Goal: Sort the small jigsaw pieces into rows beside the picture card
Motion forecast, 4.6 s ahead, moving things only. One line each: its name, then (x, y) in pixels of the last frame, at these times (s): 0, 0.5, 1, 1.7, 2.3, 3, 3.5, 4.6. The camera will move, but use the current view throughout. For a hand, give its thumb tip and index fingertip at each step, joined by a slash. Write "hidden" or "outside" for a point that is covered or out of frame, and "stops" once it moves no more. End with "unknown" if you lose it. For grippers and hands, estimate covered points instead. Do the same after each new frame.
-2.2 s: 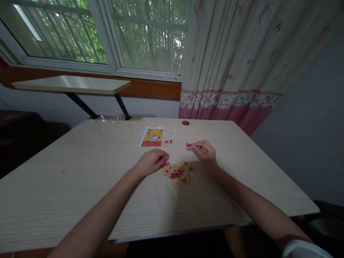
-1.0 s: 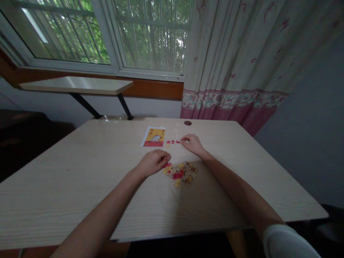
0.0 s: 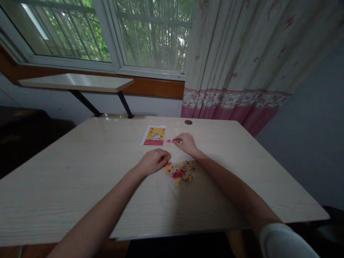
pink-red jigsaw piece: hidden hidden hidden hidden (170, 164) (176, 161) (191, 144) (184, 137)
left hand: (168, 158)/(169, 161) (169, 158)/(168, 162) (168, 158)/(168, 161) (167, 159)/(167, 162) (169, 164)/(171, 164) (176, 160)/(174, 161) (171, 157)/(171, 160) (168, 160)/(167, 164)
right hand: (174, 142)/(174, 140) (174, 142)/(174, 141) (177, 140)/(177, 139) (181, 139)/(180, 139) (181, 166)/(177, 162) (180, 162)/(179, 161) (193, 146)/(193, 147) (186, 138)/(186, 138)

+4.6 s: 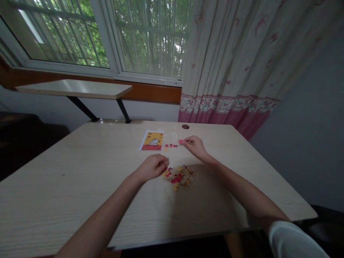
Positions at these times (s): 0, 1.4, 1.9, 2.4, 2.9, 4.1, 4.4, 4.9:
pink-red jigsaw piece: (181, 142) (168, 132) stops
pink-red jigsaw piece: hidden hidden hidden (164, 165) (175, 164) (186, 148) (185, 148) (175, 132)
left hand: (165, 165)/(164, 169) (162, 162)/(161, 166) (163, 169)/(169, 166) (164, 166)/(165, 167) (173, 164)/(175, 157) (167, 162)/(170, 162) (168, 163)/(172, 164) (168, 163)/(170, 165)
right hand: (183, 142)/(183, 142) (171, 130)/(171, 129) (185, 157)/(182, 158) (186, 157)/(184, 158) (179, 167)/(178, 165) (191, 149)/(189, 149) (189, 150)/(188, 150) (178, 131)/(178, 132)

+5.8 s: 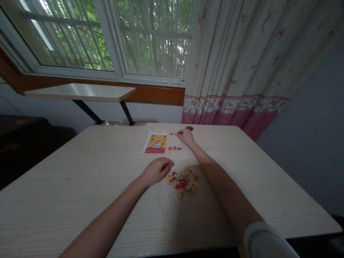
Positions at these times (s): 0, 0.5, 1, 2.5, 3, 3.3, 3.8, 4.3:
red jigsaw piece: hidden hidden (176, 175) (183, 168) (183, 169) (185, 170) (193, 154) (188, 147)
left hand: (171, 166)/(174, 168) (172, 169)/(175, 171) (178, 175)/(179, 178) (181, 170)/(182, 168) (180, 173)/(181, 158) (179, 171)/(181, 159) (171, 166)/(175, 166) (170, 167)/(175, 166)
right hand: (178, 134)/(178, 134) (180, 140)/(179, 141) (186, 175)/(186, 172) (187, 171)/(187, 170) (186, 173)/(183, 170) (188, 170)/(187, 168) (198, 155)/(196, 154) (191, 147)/(191, 147)

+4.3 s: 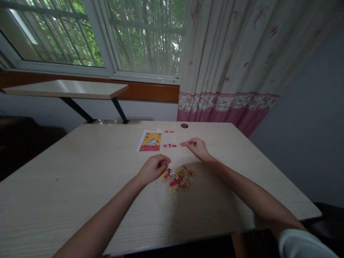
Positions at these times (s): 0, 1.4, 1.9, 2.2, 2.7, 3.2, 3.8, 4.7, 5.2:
yellow jigsaw piece: hidden hidden hidden (171, 166) (176, 166) (178, 162) (189, 150) (175, 149) (170, 150)
left hand: (165, 164)/(170, 164) (166, 170)/(171, 170) (169, 175)/(171, 173) (168, 164)/(170, 166) (173, 166)/(175, 168) (173, 165)/(176, 162) (167, 165)/(171, 166) stops
right hand: (186, 144)/(186, 144) (184, 144)/(183, 144) (182, 163)/(180, 164) (180, 167)/(178, 168) (177, 167)/(177, 168) (181, 162)/(181, 163) (193, 151)/(193, 151) (174, 149)/(174, 149) (171, 149)/(171, 149)

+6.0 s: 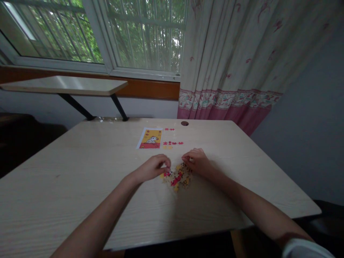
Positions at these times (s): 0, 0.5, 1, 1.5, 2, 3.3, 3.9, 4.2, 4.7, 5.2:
red and white jigsaw piece: (169, 171) (175, 161) (175, 161) (177, 161) (184, 151) (184, 137) (178, 129) stops
left hand: (170, 169)/(170, 170) (174, 161)/(171, 161) (174, 159)/(171, 160) (175, 161)/(174, 160) (172, 159)/(171, 158) (168, 164)/(174, 164) (167, 166)/(174, 163) (167, 166)/(174, 162) (169, 165)/(173, 164) (170, 162)/(170, 167)
right hand: (184, 159)/(184, 160) (179, 165)/(179, 163) (179, 165)/(180, 164) (181, 163)/(180, 162) (188, 152)/(188, 153) (187, 137)/(187, 137) (181, 130)/(181, 130) (181, 129)/(180, 129) (181, 132)/(179, 132) (178, 163)/(178, 163)

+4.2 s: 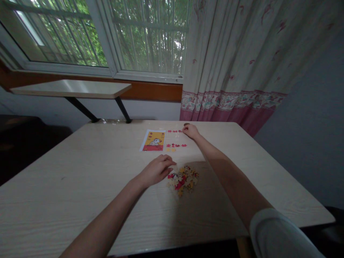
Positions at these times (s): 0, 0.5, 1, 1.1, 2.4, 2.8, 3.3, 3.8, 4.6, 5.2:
yellow and white jigsaw piece: hidden hidden (175, 166) (177, 165) (178, 162) (185, 154) (191, 148) (181, 137) (171, 134) (171, 134)
left hand: (170, 169)/(177, 165) (172, 168)/(176, 166) (173, 165)/(174, 170) (174, 165)/(174, 170) (175, 162)/(174, 166) (171, 160)/(172, 161) (168, 164)/(174, 163) (168, 164)/(170, 163) stops
right hand: (183, 131)/(183, 131) (184, 134)/(182, 134) (181, 166)/(182, 166) (181, 165)/(182, 165) (183, 164)/(183, 163) (189, 155)/(188, 156) (195, 148)/(194, 148) (185, 137)/(184, 137) (172, 133)/(172, 133) (173, 133)/(172, 133)

